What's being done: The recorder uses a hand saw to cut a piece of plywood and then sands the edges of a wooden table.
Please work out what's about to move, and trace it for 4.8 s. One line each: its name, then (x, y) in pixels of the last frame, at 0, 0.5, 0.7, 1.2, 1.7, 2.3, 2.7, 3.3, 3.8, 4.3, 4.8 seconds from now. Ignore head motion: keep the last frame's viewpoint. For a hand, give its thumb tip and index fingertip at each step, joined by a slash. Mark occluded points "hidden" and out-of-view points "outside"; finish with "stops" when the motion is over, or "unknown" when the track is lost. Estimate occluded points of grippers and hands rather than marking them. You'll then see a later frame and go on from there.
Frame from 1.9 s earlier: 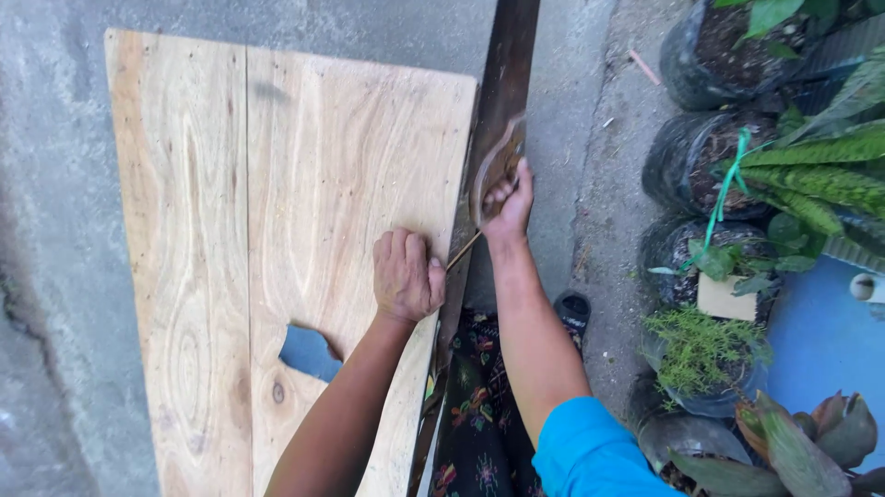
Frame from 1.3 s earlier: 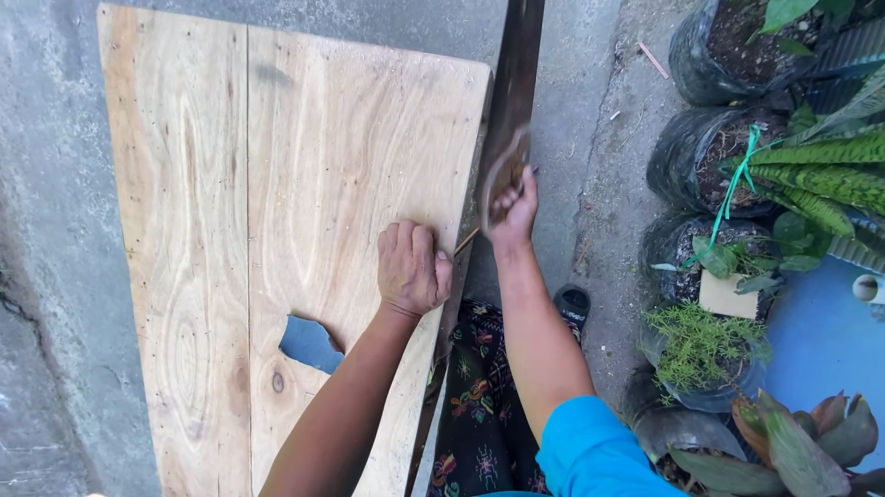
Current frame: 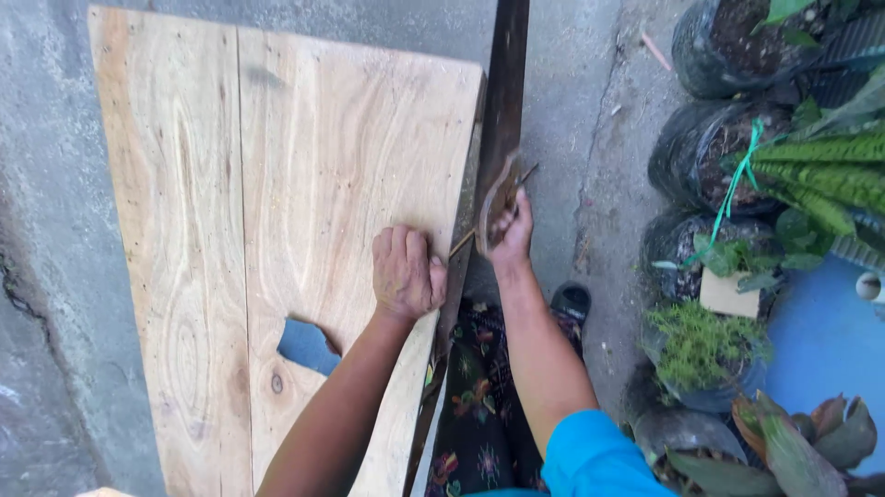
hand saw with wooden handle: (505, 117) (506, 105) (504, 109) (506, 114) (512, 92) (513, 99) (517, 80) (512, 94) (537, 54) (516, 141) outside
left hand: (440, 260)/(429, 240) (441, 262)/(430, 240) (441, 264)/(430, 244) (440, 262)/(429, 242) (441, 262)/(430, 240) (443, 262)/(431, 241) (442, 263)/(431, 242) (444, 265)/(432, 245) (444, 268)/(433, 248) (443, 269)/(425, 253) outside
right hand: (525, 182)/(514, 194) (519, 169)/(509, 188) (523, 171)/(512, 188) (524, 178)/(513, 190) (525, 156)/(515, 175) (529, 169)/(515, 176) (535, 149)/(526, 170) (532, 159)/(520, 175) (563, 123)/(549, 139) (646, 265)/(619, 236) outside/(182, 496)

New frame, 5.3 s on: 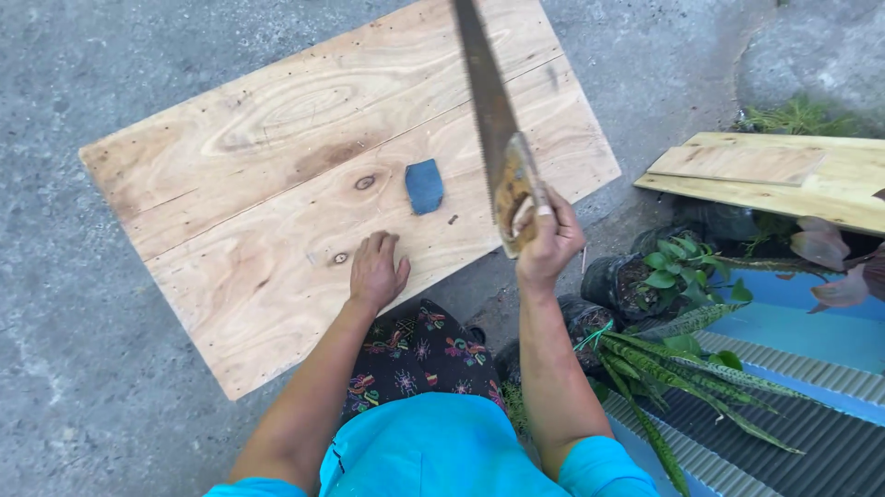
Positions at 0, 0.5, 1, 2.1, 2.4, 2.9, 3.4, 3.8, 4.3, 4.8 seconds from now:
hand saw with wooden handle: (494, 117) (660, 164) (561, 216) (545, 231) stops
blue piece of sandpaper: (423, 186) (423, 186) (420, 189) (549, 175) (581, 172) (600, 187) (610, 164) (594, 182) (598, 171) (591, 185)
left hand: (406, 260)/(398, 240) (448, 214)/(425, 190) (438, 221)/(430, 204) (562, 186)/(560, 181) (577, 198)/(589, 165) (573, 206)/(578, 178) (590, 189)/(580, 175) (602, 192)/(627, 161) (597, 177)/(613, 159) (613, 181)/(612, 165)
right hand: (541, 208)/(535, 187) (637, 213)/(650, 192) (536, 249)/(542, 233) (567, 196)/(587, 165) (579, 195)/(575, 182) (595, 200)/(610, 190) (600, 187)/(613, 174) (588, 197)/(601, 187) (587, 189)/(610, 181) (585, 196)/(601, 184)

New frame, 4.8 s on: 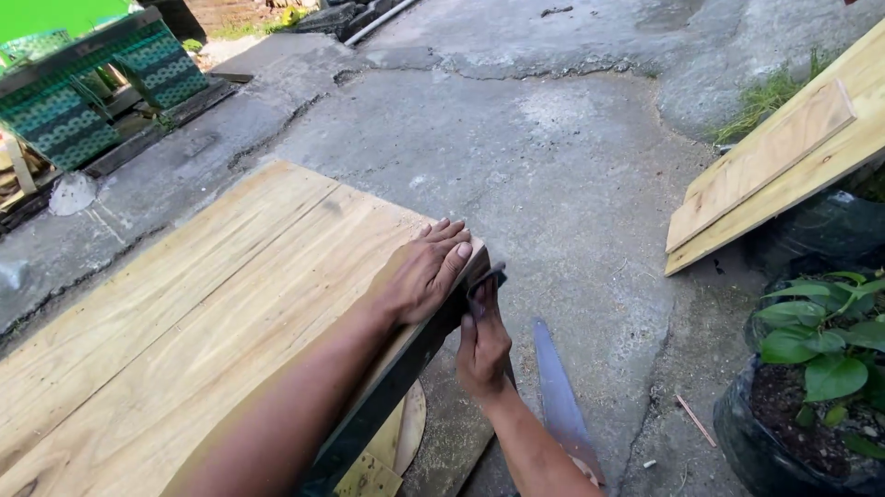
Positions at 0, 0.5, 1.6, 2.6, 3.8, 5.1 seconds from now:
blue piece of sandpaper: (485, 283) (488, 253) (487, 238) (478, 224) (490, 261) (491, 247)
left hand: (464, 246)/(468, 232) (471, 253)/(471, 234) (477, 252)/(459, 219) (475, 250)/(449, 199) (480, 253)/(467, 207) (475, 246)/(448, 184)
right hand: (471, 301)/(479, 268) (470, 289)/(473, 257) (485, 264)/(481, 257) (481, 249)/(479, 245) (472, 296)/(474, 266) (469, 292)/(472, 260)

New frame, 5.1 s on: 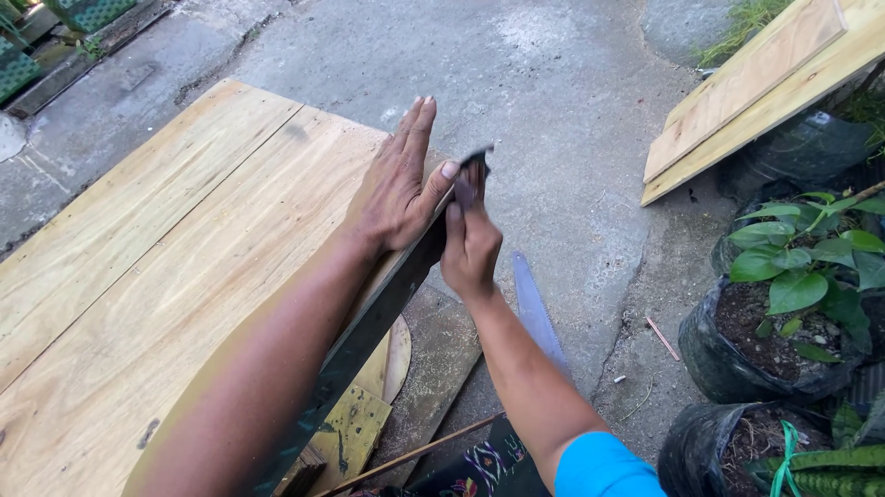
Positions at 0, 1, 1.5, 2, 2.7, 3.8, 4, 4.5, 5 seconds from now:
blue piece of sandpaper: (473, 170) (447, 186) (437, 199) (457, 174) (339, 326) (356, 325) (401, 270) (317, 342) (248, 429)
left hand: (457, 168)/(424, 99) (365, 109)/(341, 78) (364, 112)/(347, 82) (405, 161)/(388, 144) (159, 491)/(139, 442) (232, 453)/(165, 482) (211, 464)/(151, 486) (164, 469)/(169, 470) outside
right hand: (451, 219)/(453, 185) (429, 226)/(424, 201) (431, 229)/(429, 201) (454, 198)/(449, 177) (334, 368)/(313, 344) (349, 358)/(350, 310) (380, 318)/(379, 273) (309, 403)/(285, 366) (257, 491)/(224, 456)

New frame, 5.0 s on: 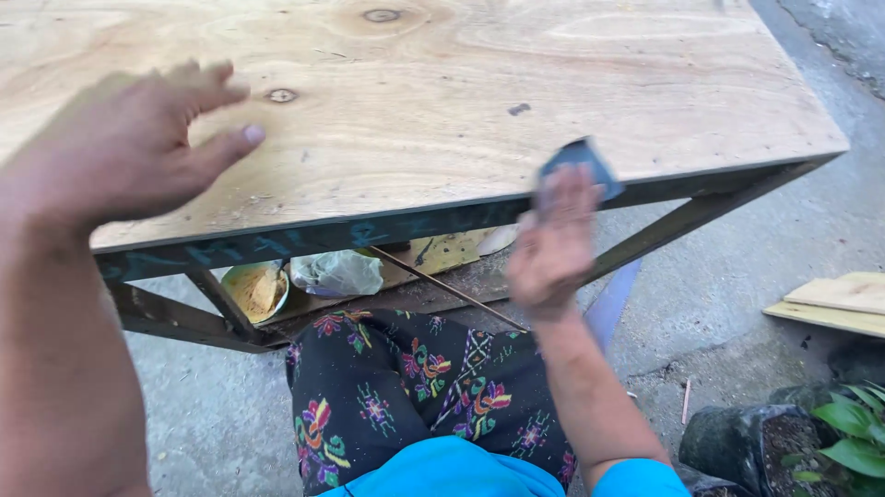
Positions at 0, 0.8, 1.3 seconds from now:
blue piece of sandpaper: (578, 174) (383, 191) (392, 193)
left hand: (270, 139)/(257, 95) (209, 190)/(137, 130) (231, 189)/(154, 124)
right hand: (529, 217)/(544, 175) (365, 245)/(354, 199) (375, 249)/(363, 203)

